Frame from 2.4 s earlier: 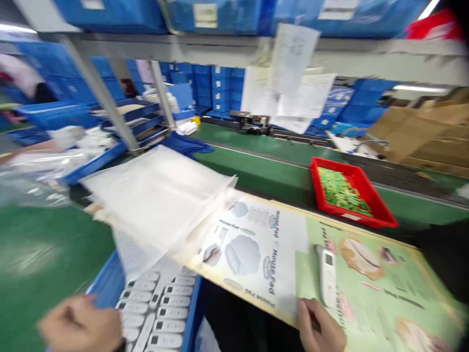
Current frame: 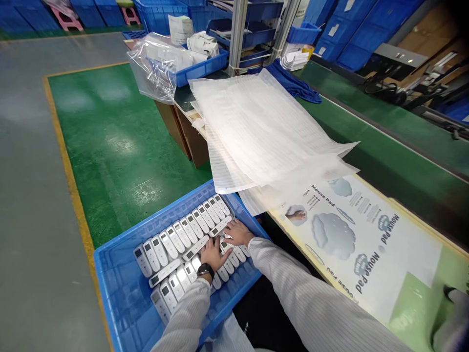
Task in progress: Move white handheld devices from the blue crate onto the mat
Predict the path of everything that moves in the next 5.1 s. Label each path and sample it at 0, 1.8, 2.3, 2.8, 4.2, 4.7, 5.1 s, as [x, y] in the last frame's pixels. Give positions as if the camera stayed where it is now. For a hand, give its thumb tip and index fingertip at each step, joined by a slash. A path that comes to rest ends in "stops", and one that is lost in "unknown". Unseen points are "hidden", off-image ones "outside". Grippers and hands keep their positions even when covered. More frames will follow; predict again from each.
white handheld thermometer: [456, 328] [456, 328] [456, 328] [456, 328] outside outside [459, 306]
bunch of white thermometers: [238, 249] outside outside outside outside outside outside
bunch of white thermometers: [218, 266] hidden hidden [427, 290] [386, 271] stops
right hand: [224, 241]/[225, 232] outside outside outside outside outside outside

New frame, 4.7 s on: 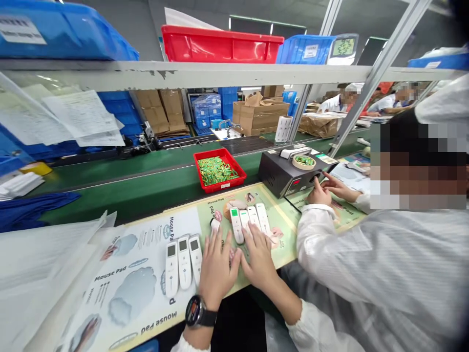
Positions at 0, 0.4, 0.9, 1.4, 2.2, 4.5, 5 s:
white handheld thermometer: [215, 229] [212, 233] [209, 258] [207, 248] [225, 242] [250, 225] [250, 225]
bunch of white thermometers: [183, 263] [186, 262] [184, 261] [184, 257] [200, 249] [235, 229] [235, 229]
left hand: [235, 250]/[231, 229] [186, 288]/[181, 261] [189, 282]/[185, 261] [188, 280]/[186, 258] [198, 276]/[200, 256] unknown
right hand: [242, 248]/[241, 227] [208, 243]/[214, 226] [212, 272]/[208, 259] [197, 287]/[195, 257] [208, 285]/[214, 250] [236, 251]/[241, 244] [236, 252]/[240, 244]

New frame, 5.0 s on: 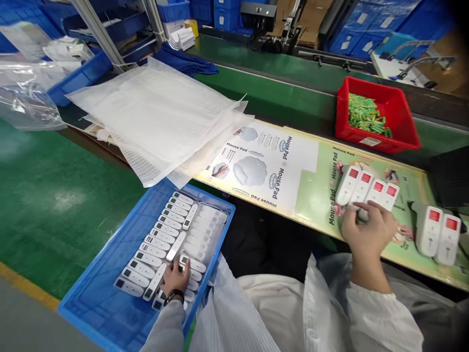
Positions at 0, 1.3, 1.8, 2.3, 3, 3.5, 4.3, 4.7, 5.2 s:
white handheld thermometer: [388, 199] [395, 199] [405, 201] [402, 202] [402, 202] [393, 195] [396, 196] [426, 207] [449, 214]
bunch of white thermometers: [361, 190] [362, 186] [366, 187] [367, 187] [364, 187] [362, 185] [362, 185] [387, 194] [406, 198]
bunch of white thermometers: [187, 275] hidden hidden [281, 176] [323, 178] [328, 169] [327, 168] stops
right hand: [349, 208]/[354, 205] [352, 206]/[357, 202] [357, 208]/[362, 202] [364, 213]/[362, 208] [370, 215]/[366, 207] [352, 203]/[378, 191] [347, 204]/[371, 193] [373, 215]/[390, 204] [394, 218]/[414, 207]

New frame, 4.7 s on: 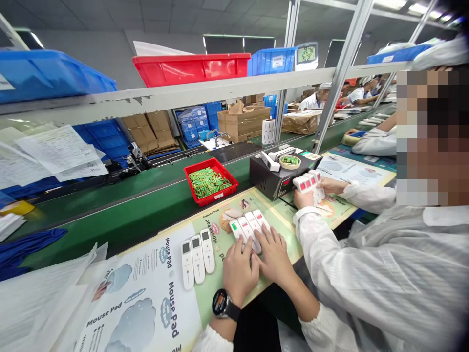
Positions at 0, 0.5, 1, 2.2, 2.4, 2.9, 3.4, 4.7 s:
white handheld thermometer: [262, 223] [271, 217] [276, 217] hidden hidden hidden hidden hidden
bunch of white thermometers: [246, 230] [254, 223] [260, 223] hidden hidden hidden hidden hidden
bunch of white thermometers: [197, 258] [197, 258] [201, 249] [201, 259] stops
left hand: [251, 256]/[252, 237] [262, 238]/[260, 226] [225, 262]/[224, 242] outside outside outside unknown
right hand: [255, 250]/[255, 231] [265, 238]/[264, 221] [244, 251]/[245, 232] outside outside outside outside outside

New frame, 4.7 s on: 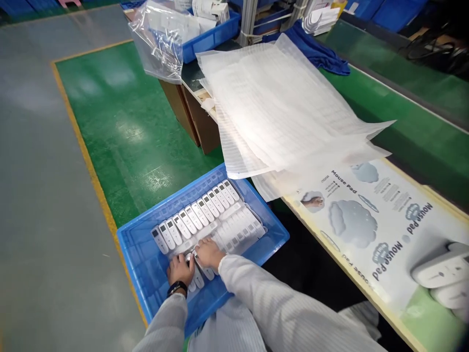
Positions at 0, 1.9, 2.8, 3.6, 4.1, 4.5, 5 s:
bunch of white thermometers: [445, 278] [445, 278] outside outside hidden hidden hidden
bunch of white thermometers: [204, 264] outside outside outside hidden hidden hidden
bunch of white thermometers: [188, 277] hidden outside outside outside outside outside
right hand: [195, 259]/[197, 249] outside outside outside outside [450, 292]/outside [440, 279]/[460, 261]

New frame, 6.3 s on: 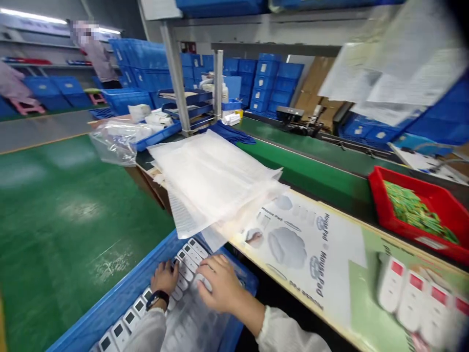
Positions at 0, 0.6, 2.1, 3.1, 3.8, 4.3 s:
bunch of white thermometers: [195, 255] [186, 263] [194, 271] [324, 259] [339, 245] [350, 250]
bunch of white thermometers: [177, 283] [166, 294] [178, 296] hidden [295, 236] [301, 232]
left hand: [177, 263]/[172, 261] [179, 276]/[169, 271] [180, 274]/[175, 272] unknown
right hand: [201, 284]/[198, 275] [181, 265]/[180, 254] [186, 272]/[192, 259] [329, 236]/[330, 231] [365, 219]/[359, 216] [358, 285]/[359, 258]

